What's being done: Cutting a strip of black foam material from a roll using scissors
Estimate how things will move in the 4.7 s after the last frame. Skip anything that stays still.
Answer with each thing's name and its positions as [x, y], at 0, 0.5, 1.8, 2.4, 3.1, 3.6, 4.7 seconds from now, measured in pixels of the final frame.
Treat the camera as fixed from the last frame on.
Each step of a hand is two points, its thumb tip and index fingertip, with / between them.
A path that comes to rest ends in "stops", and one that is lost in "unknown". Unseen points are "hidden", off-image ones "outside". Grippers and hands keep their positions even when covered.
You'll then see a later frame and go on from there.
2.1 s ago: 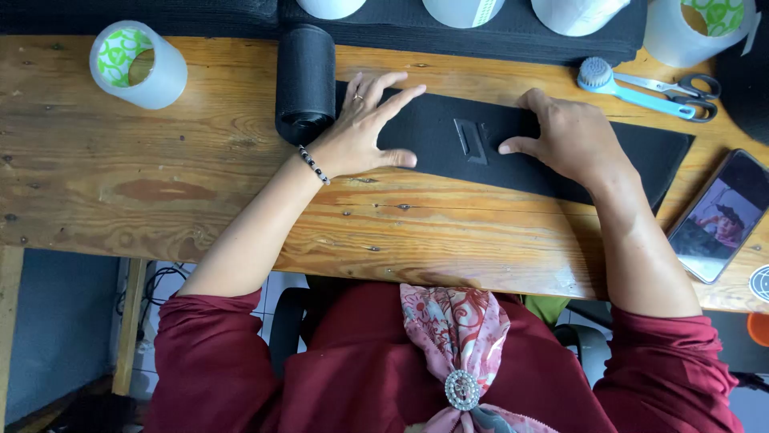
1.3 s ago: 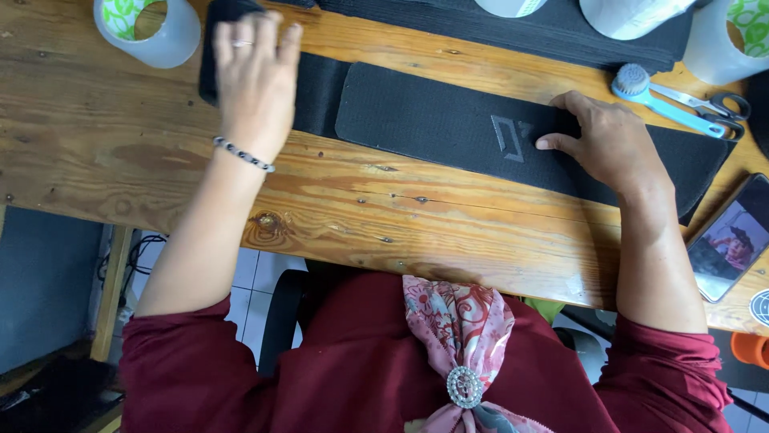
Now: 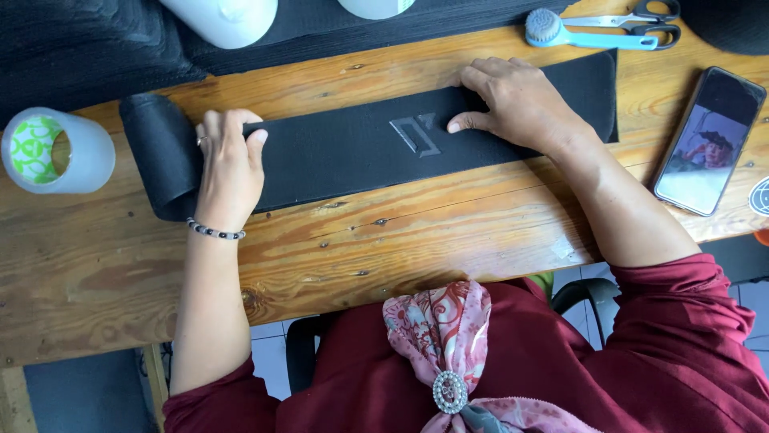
black strip with logo: [423, 135] [408, 128] [414, 121] [413, 121] [406, 119] stops
left hand: [259, 134]/[253, 124] [236, 132]/[234, 122] [239, 126]/[249, 116] [230, 118]/[241, 111] [223, 120]/[229, 115] [226, 120]/[235, 110] [228, 117]/[238, 112]
right hand: [449, 128]/[451, 85] [543, 84]/[568, 46] [584, 52]/[602, 54] [584, 60]/[601, 60] [583, 60]/[592, 53] [578, 61]/[602, 62] [577, 67]/[606, 73]

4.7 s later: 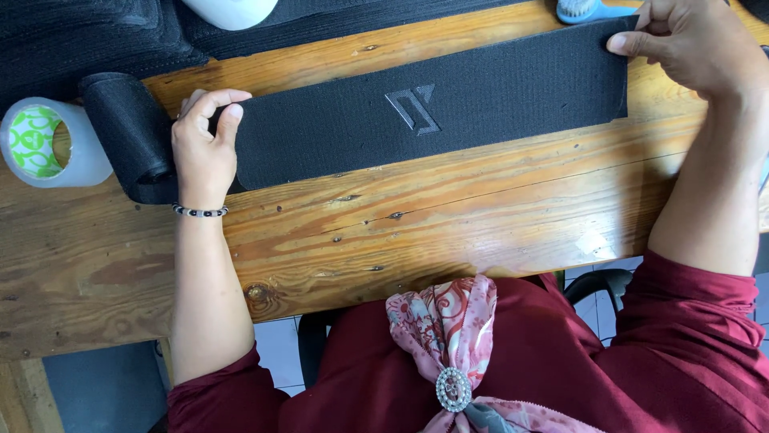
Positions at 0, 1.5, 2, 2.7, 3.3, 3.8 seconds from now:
black strip with logo: [423, 108] [427, 114] [425, 119] [442, 115] stops
light blue brush: [589, 11] [589, 11] [589, 11] [597, 21] outside outside
black-handled scissors: outside outside outside [659, 13] [652, 10] [652, 10]
left hand: [235, 104]/[246, 99] [241, 110]/[253, 103] [243, 113]/[255, 107] [258, 113]/[270, 107] stops

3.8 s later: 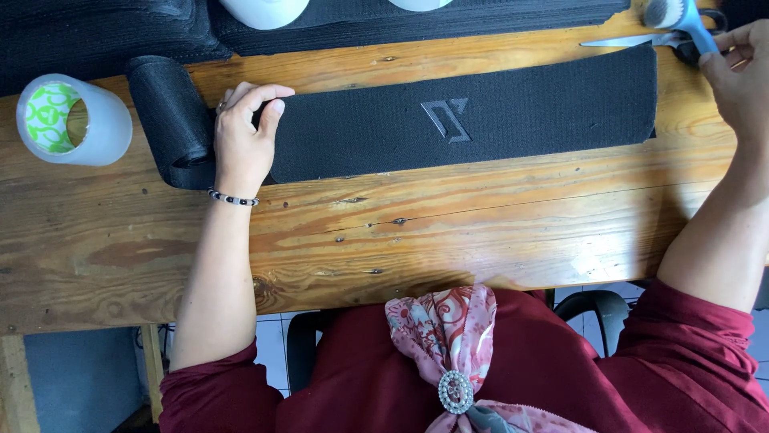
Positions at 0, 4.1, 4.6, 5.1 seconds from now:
black strip with logo: [457, 119] [409, 111] [414, 119] [426, 119]
left hand: [277, 101]/[290, 94] [243, 103]/[253, 97] [261, 130]/[266, 121] [242, 119]/[252, 107]

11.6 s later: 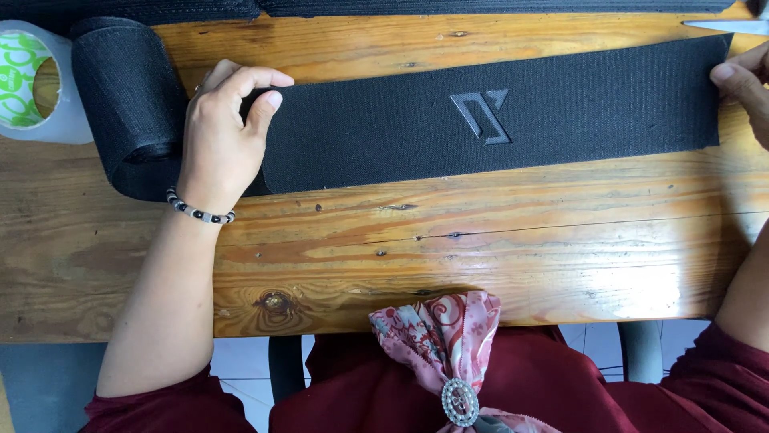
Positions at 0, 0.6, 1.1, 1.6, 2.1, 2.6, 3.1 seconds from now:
black strip with logo: [490, 117] [489, 115] [491, 107] [494, 96] [491, 103] [486, 107] [485, 108]
left hand: [272, 95]/[287, 82] [270, 93]/[286, 81] [267, 87]/[283, 75] [266, 82]/[283, 71] stops
right hand: [718, 67]/[721, 73] [717, 67]/[719, 73] [735, 52]/[732, 64] [747, 36]/[744, 54] [739, 49]/[742, 59] [730, 57]/[725, 66] [725, 69]/[720, 83]

